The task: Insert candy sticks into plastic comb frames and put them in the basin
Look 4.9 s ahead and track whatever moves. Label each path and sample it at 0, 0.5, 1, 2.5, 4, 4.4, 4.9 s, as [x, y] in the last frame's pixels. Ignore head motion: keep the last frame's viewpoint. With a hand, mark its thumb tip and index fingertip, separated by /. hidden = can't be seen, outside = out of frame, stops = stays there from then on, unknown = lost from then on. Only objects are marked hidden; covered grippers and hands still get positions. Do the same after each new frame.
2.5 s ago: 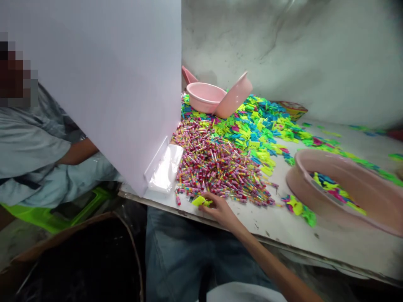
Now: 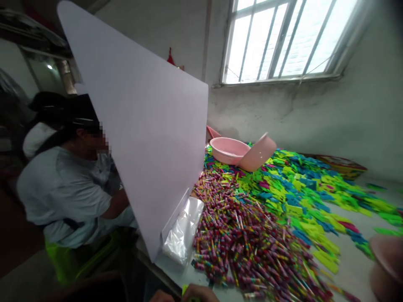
yellow plastic comb frame: hidden [208, 254] [199, 239] [201, 266] [267, 206] [273, 205] [245, 212]
green plastic comb frame: hidden hidden hidden hidden hidden [266, 202] [229, 217]

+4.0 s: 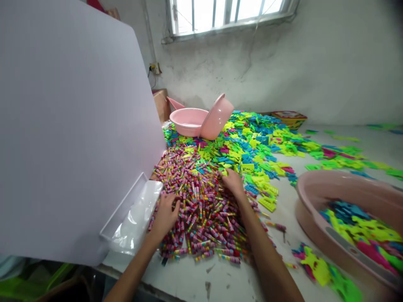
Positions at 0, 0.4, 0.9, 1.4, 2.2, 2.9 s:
yellow plastic comb frame: [224, 173] [229, 171] [181, 192] [166, 213] [162, 220] [159, 231]
green plastic comb frame: hidden [223, 170] [162, 202] [148, 236] [147, 246] [144, 254]
bunch of candy sticks: hidden hidden [150, 203] [129, 226] [135, 232] hidden
left hand: [179, 201]/[181, 199] [181, 209]/[183, 207] [149, 203]/[153, 198] [130, 230]/[135, 223] [152, 263]/[140, 240] [150, 264]/[138, 242]
right hand: [222, 172]/[223, 171] [224, 172]/[226, 169] [167, 193]/[172, 198] [147, 228]/[150, 230] [142, 235]/[150, 240] [141, 241]/[148, 244]

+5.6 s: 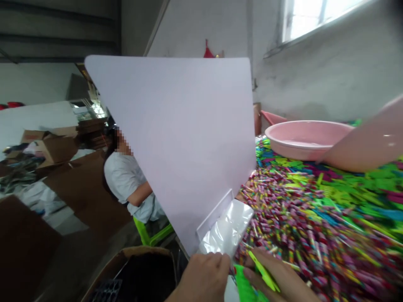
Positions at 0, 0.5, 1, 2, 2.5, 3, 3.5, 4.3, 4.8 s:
yellow plastic comb frame: [263, 271] [290, 242] outside [300, 207] [286, 242] [289, 268] [295, 291] outside outside
green plastic comb frame: [247, 285] [268, 250] hidden hidden [276, 260] [292, 281] outside outside outside
blue plastic comb frame: hidden hidden hidden [280, 217] [258, 227] [257, 270] [260, 295] outside outside
bunch of candy sticks: hidden hidden hidden [239, 219] [237, 225] [238, 247] [242, 260] [250, 267] [251, 276]
left hand: [247, 297]/[227, 276] [270, 266]/[257, 261] [278, 236]/[285, 227] [241, 220]/[242, 222] [246, 223]/[249, 232] [245, 255]/[244, 265] outside/[248, 278] outside/[246, 277] outside/[242, 287]
right hand: [244, 264]/[241, 263] [260, 239]/[254, 222] [371, 205]/[370, 194] [284, 207]/[281, 204] [255, 230]/[259, 228] [259, 275]/[261, 259] [259, 289]/[265, 292] [271, 299]/outside outside

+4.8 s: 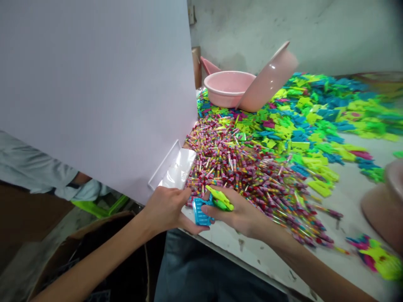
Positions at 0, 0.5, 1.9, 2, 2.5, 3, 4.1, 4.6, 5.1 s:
yellow plastic comb frame: [220, 198] [219, 187] hidden hidden [248, 169] hidden [272, 185] [280, 199] [272, 208]
green plastic comb frame: [220, 205] [218, 193] hidden hidden hidden [242, 202] [259, 215] [261, 215] [263, 215]
blue plastic comb frame: [202, 211] [201, 203] [275, 145] [277, 147] [239, 192] [231, 192] [257, 208] [259, 207] [251, 212]
yellow plastic comb frame: hidden hidden [267, 135] [265, 135] [223, 178] [213, 176] [242, 194] [237, 195] [230, 200]
bunch of candy sticks: hidden hidden hidden hidden [207, 176] [195, 193] [212, 215] [216, 194] [214, 194]
left hand: [205, 228]/[185, 206] [199, 218]/[186, 208] [223, 162]/[218, 163] [223, 162]/[218, 164] [212, 174]/[210, 180] [207, 188]/[204, 184] [232, 211]/[222, 202] [228, 201]/[226, 196] unknown
right hand: [202, 209]/[206, 207] [201, 197]/[205, 198] [272, 128]/[271, 127] [271, 131]/[265, 132] [228, 168]/[231, 161] [229, 173]/[224, 168] [249, 180]/[249, 168] [250, 187]/[260, 172] [241, 195]/[250, 184]

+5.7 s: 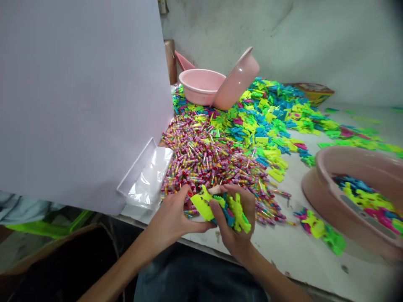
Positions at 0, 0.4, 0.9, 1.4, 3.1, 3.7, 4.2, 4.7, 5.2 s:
yellow plastic comb frame: [240, 213] [236, 220] [229, 241] [230, 228] hidden hidden hidden hidden hidden
green plastic comb frame: [231, 215] [228, 219] [224, 240] [223, 228] hidden hidden hidden hidden hidden
blue plastic comb frame: [225, 213] [221, 217] [218, 235] [218, 224] hidden hidden hidden hidden hidden
yellow plastic comb frame: [203, 205] [200, 209] [196, 224] [199, 215] hidden hidden hidden hidden hidden
yellow plastic comb frame: hidden hidden hidden hidden hidden [274, 171] [276, 169] [242, 168] [222, 159]
bunch of candy sticks: [189, 194] [187, 202] [186, 214] [186, 212] hidden hidden hidden hidden hidden
bunch of candy sticks: hidden hidden hidden hidden hidden [181, 169] [180, 170] [188, 168] [182, 160]
left hand: [211, 223]/[197, 204] [207, 225]/[192, 214] [199, 245]/[190, 225] [201, 235]/[185, 223] [196, 179]/[197, 171] [196, 166]/[191, 167] [196, 167]/[194, 171] [207, 166]/[199, 170] [200, 158]/[196, 166]
right hand: [215, 202]/[227, 187] [211, 209]/[222, 196] [208, 226]/[215, 216] [210, 215]/[219, 206] [316, 170]/[318, 162] [270, 173]/[269, 169] [268, 170]/[276, 165] [245, 159]/[240, 159] [211, 163]/[212, 154]

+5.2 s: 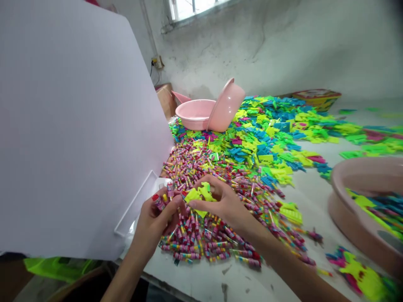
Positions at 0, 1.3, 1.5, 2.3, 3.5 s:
yellow plastic comb frame: [200, 199] [222, 180] [228, 181] [229, 202] [231, 206]
bunch of candy sticks: [163, 200] [190, 210] [187, 210] [196, 218] [208, 226]
left hand: [180, 197]/[180, 205] [206, 202]/[199, 194] [202, 200]/[198, 197] [214, 208]/[210, 221] [216, 220]/[215, 235]
right hand: [189, 204]/[193, 192] [215, 177]/[210, 172] [215, 180]/[215, 177] [223, 174]/[220, 184] [227, 178]/[226, 192]

